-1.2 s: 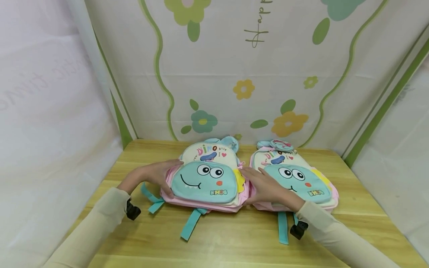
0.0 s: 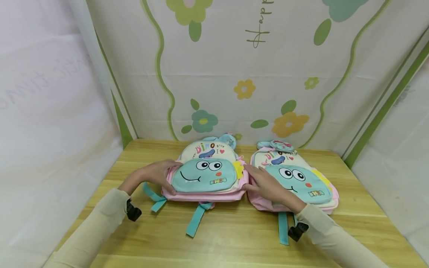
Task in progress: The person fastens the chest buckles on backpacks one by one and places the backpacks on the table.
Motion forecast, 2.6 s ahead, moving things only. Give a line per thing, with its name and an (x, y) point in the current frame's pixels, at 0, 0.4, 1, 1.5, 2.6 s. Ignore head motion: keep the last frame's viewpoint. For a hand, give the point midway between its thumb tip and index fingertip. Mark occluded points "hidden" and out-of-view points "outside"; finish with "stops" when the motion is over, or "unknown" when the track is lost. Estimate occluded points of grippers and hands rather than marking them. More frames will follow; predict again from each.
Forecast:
pink and teal dinosaur backpack: (205, 171) (205, 170) (207, 169) (212, 167) (215, 163)
left hand: (179, 180) (177, 179) (178, 180) (184, 183) (194, 182)
right hand: (243, 176) (243, 166) (241, 160) (241, 158) (233, 142)

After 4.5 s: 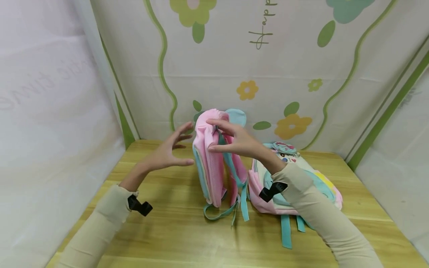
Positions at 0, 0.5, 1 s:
pink and teal dinosaur backpack: (216, 156) (210, 157) (207, 156)
left hand: (193, 142) (198, 135) (193, 137)

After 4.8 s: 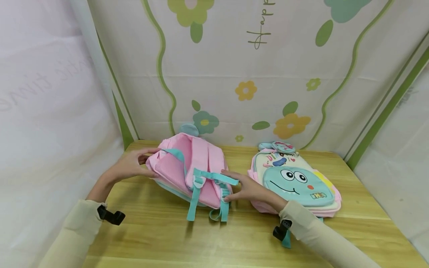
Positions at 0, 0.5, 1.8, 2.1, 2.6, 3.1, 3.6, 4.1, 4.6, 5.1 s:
pink and teal dinosaur backpack: (189, 168) (192, 171) (198, 172) stops
left hand: (158, 163) (157, 171) (166, 182) (165, 182) (168, 169) (230, 165) (218, 174) (210, 184) (209, 182) (207, 180)

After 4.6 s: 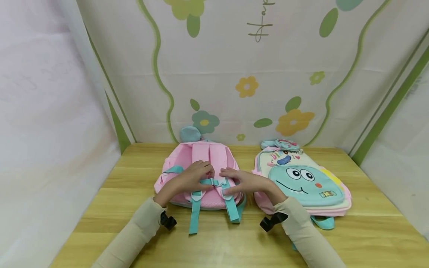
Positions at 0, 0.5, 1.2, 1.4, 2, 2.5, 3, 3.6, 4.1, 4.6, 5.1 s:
left hand: (212, 184) (210, 182) (209, 181) (208, 180) (202, 178) (201, 179) (202, 178) (203, 177) stops
right hand: (221, 184) (219, 183) (221, 184) (221, 182) (215, 180) (213, 184) (214, 183) (216, 182) (217, 187) (218, 175) (218, 176)

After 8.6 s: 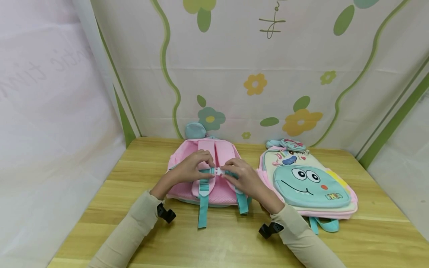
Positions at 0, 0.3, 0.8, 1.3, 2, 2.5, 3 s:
right hand: (221, 175) (220, 175) (220, 176) (220, 176) (217, 178) stops

